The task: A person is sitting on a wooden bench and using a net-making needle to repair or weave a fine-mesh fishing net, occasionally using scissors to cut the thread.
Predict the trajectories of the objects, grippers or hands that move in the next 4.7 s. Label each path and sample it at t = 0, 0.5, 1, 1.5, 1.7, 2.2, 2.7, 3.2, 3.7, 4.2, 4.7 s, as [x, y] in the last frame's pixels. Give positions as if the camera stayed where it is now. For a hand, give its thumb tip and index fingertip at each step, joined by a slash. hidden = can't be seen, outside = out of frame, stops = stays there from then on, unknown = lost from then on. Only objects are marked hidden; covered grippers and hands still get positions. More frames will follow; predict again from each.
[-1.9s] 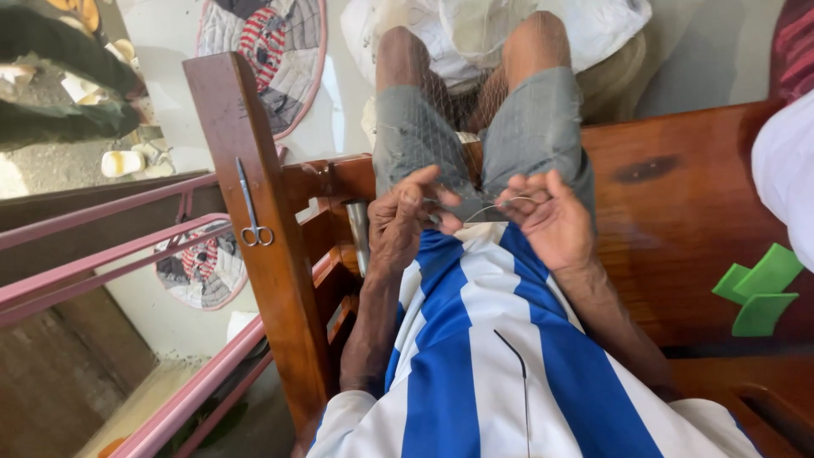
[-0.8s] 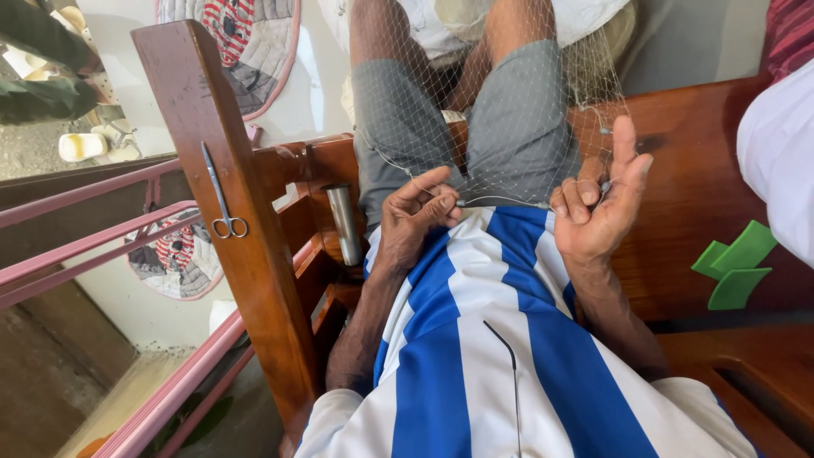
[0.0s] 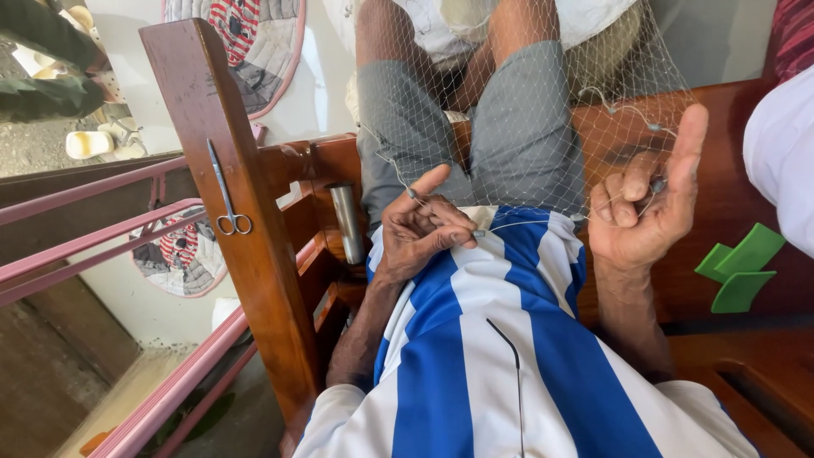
fine-mesh fishing net: [509, 108] [509, 103] [472, 81] [465, 73] [457, 34] outside outside outside outside [475, 32] [473, 83]
left hand: [462, 235]/[443, 165] [430, 204]/[395, 143] [450, 186]/[457, 165] [438, 163]/[446, 149] [400, 120]/[403, 108] [381, 6]/outside outside/[421, 8] [385, 6]/[390, 14] [366, 24]/[370, 20] [376, 117]/[382, 103] [350, 138]/[336, 127]
right hand: [692, 163]/[699, 112] [680, 177]/[668, 120] [560, 167]/[555, 126] [507, 133]/[480, 114] [561, 59]/[529, 44] outside [417, 62]/[410, 39] [429, 60]/[426, 33] [472, 33]/[471, 15] [638, 22]/outside [545, 182]/[542, 171]

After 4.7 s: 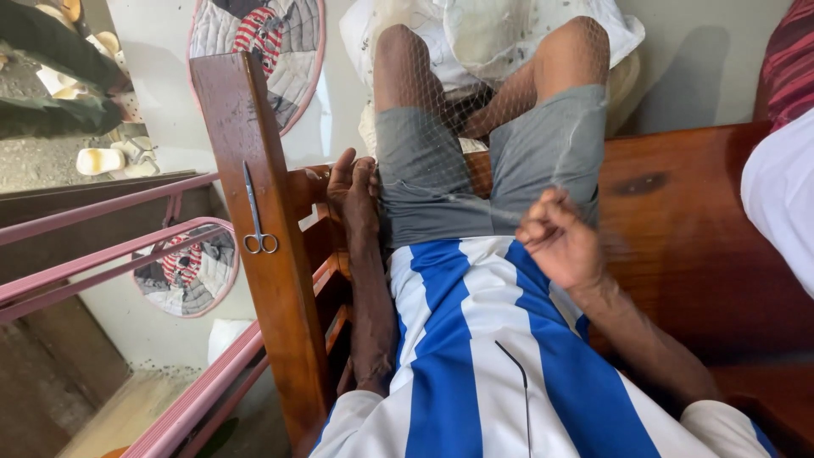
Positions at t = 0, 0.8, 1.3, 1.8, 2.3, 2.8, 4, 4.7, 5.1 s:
fine-mesh fishing net: [483, 114] [485, 129] [488, 138] [491, 146] [492, 141] [500, 108] [565, 95] [503, 107] [490, 105]
left hand: [366, 160]/[353, 150] [465, 200]/[469, 197] [480, 239]/[483, 227] [473, 236]/[483, 239] [473, 214]/[487, 213] [425, 241]/[431, 229] [371, 164]/[363, 149] [483, 208]/[545, 207] [459, 309]/[490, 282]
right hand: [550, 206]/[547, 196] [563, 210]/[557, 200] [539, 216]/[540, 202] [532, 231]/[551, 221] [511, 228]/[508, 208] [496, 224]/[483, 224] outside/[802, 87] [550, 226]/[541, 215] [593, 71]/[567, 29]

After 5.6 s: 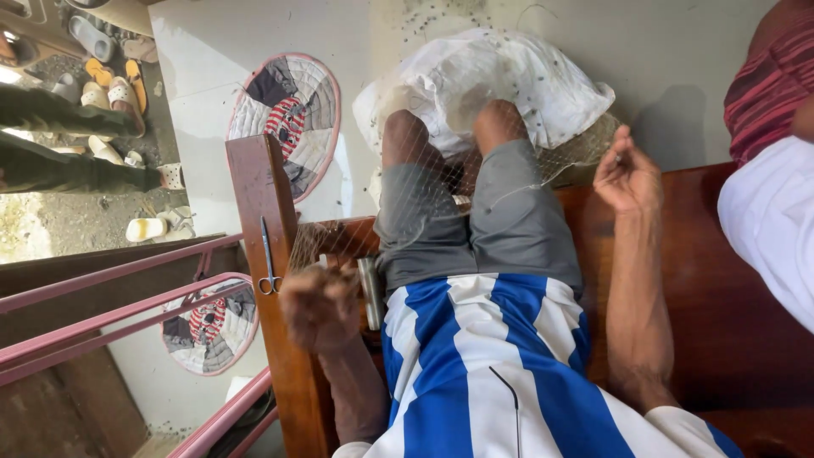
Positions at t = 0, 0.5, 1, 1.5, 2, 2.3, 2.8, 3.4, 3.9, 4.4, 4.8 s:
fine-mesh fishing net: [452, 146] [503, 150] [493, 161] [467, 161] [451, 167] [447, 167] [507, 168] [481, 170] [454, 158] [454, 161] [504, 151]
left hand: [301, 286]/[323, 274] [324, 202]/[332, 195] [326, 202]/[329, 190] [451, 230]/[476, 240] [428, 306]/[452, 294] [293, 279]/[312, 261] [351, 187]/[355, 185] [320, 193]/[330, 184] [452, 243]/[485, 233] [358, 318]/[429, 295] [325, 256]/[333, 248]
right hand: [625, 137]/[625, 129] [738, 157]/[775, 154] [712, 190]/[729, 161] [548, 230]/[556, 204] [531, 158]/[500, 156] [648, 121]/[645, 97] [712, 201]/[683, 165] [709, 204]/[686, 175] [553, 230]/[527, 200] [600, 86]/[573, 59] [744, 144]/[732, 93]

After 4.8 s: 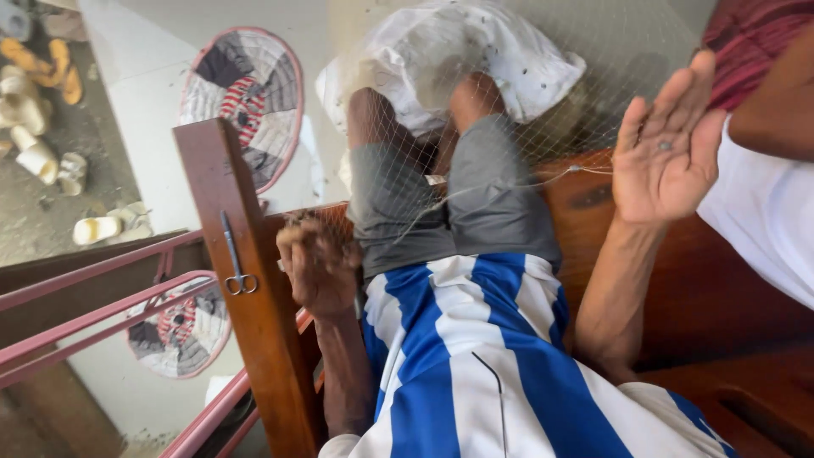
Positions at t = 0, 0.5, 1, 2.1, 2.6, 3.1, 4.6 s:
fine-mesh fishing net: [483, 127] [490, 136] [428, 137] [497, 115] [500, 125] [472, 129] [435, 142]
left hand: [301, 248]/[308, 239] [300, 180]/[305, 175] [369, 210]/[371, 209] [291, 200]/[296, 188] [291, 190]/[301, 186] [288, 190]/[298, 188] [439, 240]/[445, 233]
right hand: [718, 112]/[708, 59] [737, 153]/[713, 102] [584, 187]/[554, 151] [789, 95]/[769, 36] [794, 119]/[769, 68] [759, 152]/[736, 97] [559, 144]/[546, 120]

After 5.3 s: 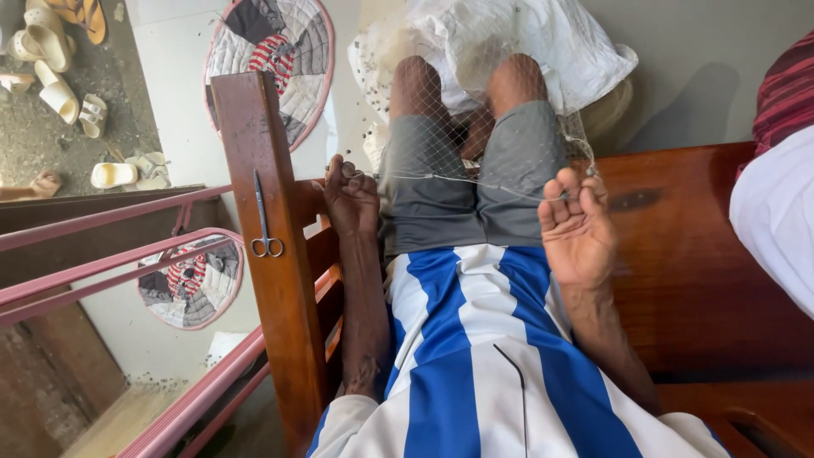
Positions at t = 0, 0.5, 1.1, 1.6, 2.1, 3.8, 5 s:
fine-mesh fishing net: [477, 114] [460, 117] [445, 124] [510, 94] [519, 100] [599, 63] [530, 110]
left hand: [339, 161]/[342, 163] [459, 181]/[488, 194] [430, 265]/[454, 249] [309, 193]/[330, 176] [341, 158]/[354, 144] [333, 143]/[340, 129] [384, 193]/[389, 170]
right hand: [585, 194]/[584, 180] [514, 209]/[507, 196] [575, 46]/[543, 36] [809, 106]/[804, 75] outside unknown

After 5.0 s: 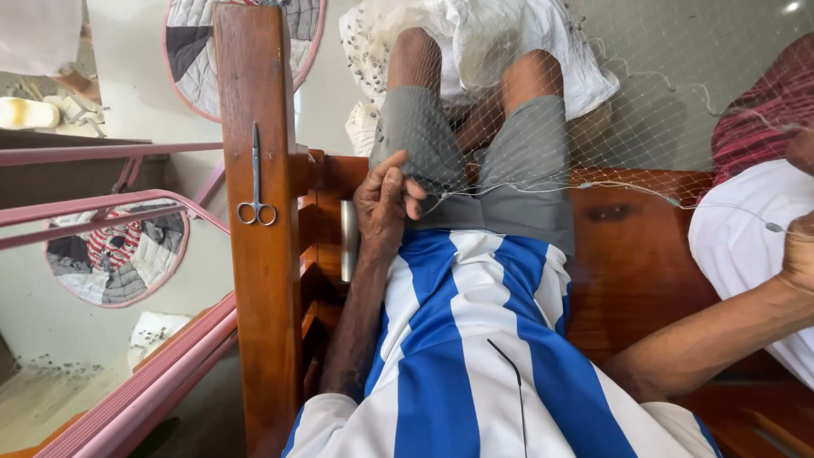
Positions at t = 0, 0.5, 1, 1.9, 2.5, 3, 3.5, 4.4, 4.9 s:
fine-mesh fishing net: [553, 114] [527, 113] [541, 118] [498, 126] [491, 127] [494, 106] [488, 102] [507, 132] [501, 127]
left hand: [393, 176]/[400, 153] [365, 148]/[369, 130] [349, 141]/[351, 129] [387, 133]/[391, 118] [408, 166]/[400, 163] [405, 197]/[402, 197] [400, 195]/[394, 194] [404, 154]/[414, 145] [429, 159]/[416, 134]

